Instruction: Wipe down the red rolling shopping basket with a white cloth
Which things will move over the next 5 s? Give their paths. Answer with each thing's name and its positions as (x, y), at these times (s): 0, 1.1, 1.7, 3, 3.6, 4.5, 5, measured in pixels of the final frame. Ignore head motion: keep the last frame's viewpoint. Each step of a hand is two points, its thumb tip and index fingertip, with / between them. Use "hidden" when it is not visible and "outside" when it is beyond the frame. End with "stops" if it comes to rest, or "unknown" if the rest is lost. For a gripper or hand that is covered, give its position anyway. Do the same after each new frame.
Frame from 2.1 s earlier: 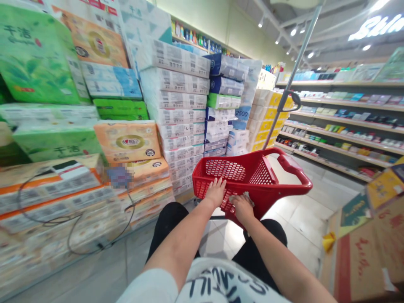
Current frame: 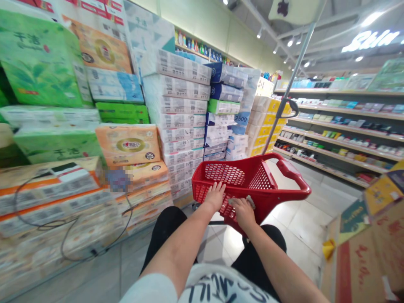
red rolling shopping basket: (244, 186) (244, 186) (244, 184) (243, 186) (242, 187) (259, 195) (262, 190)
white cloth: (247, 201) (245, 203) (241, 194) (255, 187) (257, 185) (248, 190) (263, 199)
left hand: (219, 197)/(224, 184) (220, 197)/(225, 184) (220, 197)/(225, 184) (220, 197)/(225, 184) (226, 194)/(225, 184) (229, 190)/(231, 181) (263, 194)/(265, 195)
right hand: (235, 206)/(230, 205) (241, 206)/(234, 202) (241, 202)/(235, 199) (248, 192)/(242, 190) (250, 190)/(249, 186) (251, 200)/(243, 186) (268, 198)/(259, 189)

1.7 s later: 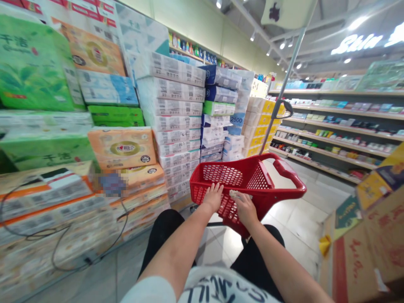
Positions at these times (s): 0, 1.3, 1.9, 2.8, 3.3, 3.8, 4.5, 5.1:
red rolling shopping basket: (241, 185) (240, 187) (239, 188) (256, 196) (259, 190) (264, 189) (252, 182) (247, 181)
white cloth: (239, 195) (252, 188) (253, 186) (244, 191) (260, 199) (247, 182) (238, 172) (230, 170)
left hand: (218, 199)/(222, 186) (218, 199)/(223, 186) (223, 196)/(222, 186) (226, 192)/(228, 182) (259, 195)/(262, 195) (240, 178)/(243, 180) (231, 167)/(233, 168) (238, 173)/(235, 177)
right hand: (238, 204)/(232, 201) (245, 193)/(239, 191) (247, 191)/(245, 187) (248, 201)/(240, 187) (265, 199)/(256, 190) (291, 197)/(295, 208) (234, 192)/(238, 188) (255, 167)/(257, 175)

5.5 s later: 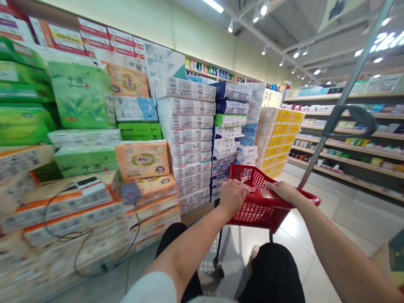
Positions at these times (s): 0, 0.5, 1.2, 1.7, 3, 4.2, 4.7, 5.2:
white cloth: (236, 181) (226, 179) (226, 179) (225, 179) (232, 181) hidden hidden hidden
left hand: (247, 189)/(245, 188) (239, 188)/(238, 186) (236, 184)/(242, 178) (239, 197)/(240, 187) (253, 202)/(249, 192) (254, 193)/(244, 189) (249, 188)/(238, 194) (238, 187)/(238, 192)
right hand: (266, 181)/(270, 191) (259, 189)/(258, 185) (264, 192)/(261, 187) (265, 193)/(262, 187) (269, 194)/(265, 188) (266, 193)/(263, 188) (262, 195)/(259, 188) (261, 195)/(258, 188)

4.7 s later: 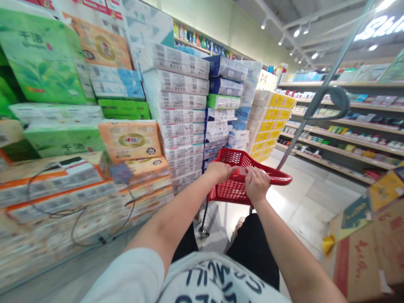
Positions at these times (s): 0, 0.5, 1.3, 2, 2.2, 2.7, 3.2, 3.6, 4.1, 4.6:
red rolling shopping basket: (240, 177) (238, 177) (240, 180) (247, 177) (247, 176) (244, 176) (245, 175) (245, 177) (248, 179) (252, 180)
white cloth: hidden hidden hidden (236, 174) (235, 174) (230, 175) (227, 172) hidden hidden hidden
left hand: (237, 167)/(227, 173) (228, 167)/(228, 171) (233, 175)/(229, 172) (236, 183)/(238, 180) (235, 178)/(236, 170) (228, 174)/(234, 166) (226, 170)/(229, 172) (236, 173)/(231, 177) (243, 178)/(237, 177) (245, 183)/(248, 174)
right hand: (249, 173)/(246, 168) (248, 173)/(245, 168) (250, 175)/(248, 169) (259, 176)/(256, 170) (260, 175)/(256, 170) (258, 175)/(254, 169) (260, 174)/(256, 169) (263, 176)/(258, 170) stops

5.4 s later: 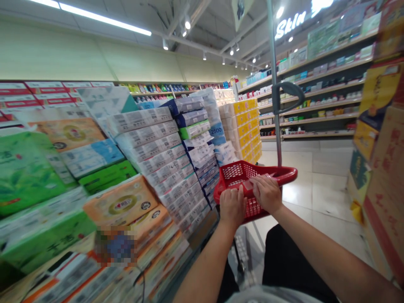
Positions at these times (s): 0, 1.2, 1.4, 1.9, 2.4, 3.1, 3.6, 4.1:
left hand: (245, 195)/(241, 183) (239, 189)/(232, 196) (238, 197)/(235, 189) (235, 195)/(234, 189) (232, 196)/(231, 193) (239, 197)/(233, 199) (233, 200)/(233, 193) (230, 189)/(236, 188)
right hand: (255, 184)/(249, 181) (256, 185)/(250, 181) (254, 184)/(249, 180) (255, 184)/(250, 181) (255, 185)/(250, 181) (258, 186)/(253, 182) (259, 186)/(253, 181) (266, 182)/(260, 178)

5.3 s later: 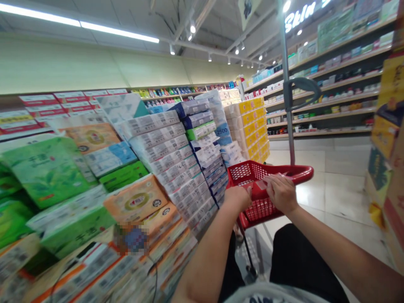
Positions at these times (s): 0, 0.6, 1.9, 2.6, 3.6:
red rolling shopping basket: (260, 191) (259, 190) (257, 193) (256, 192) (251, 193)
white cloth: hidden hidden hidden (231, 184) (235, 192)
left hand: (251, 189)/(245, 196) (247, 189)/(244, 193) (242, 191)/(240, 196) (228, 174)/(229, 172) (234, 190)/(234, 197)
right hand: (268, 183)/(263, 179) (265, 184)/(260, 180) (257, 190)/(253, 184) (246, 183)/(243, 171) (238, 188)/(239, 187)

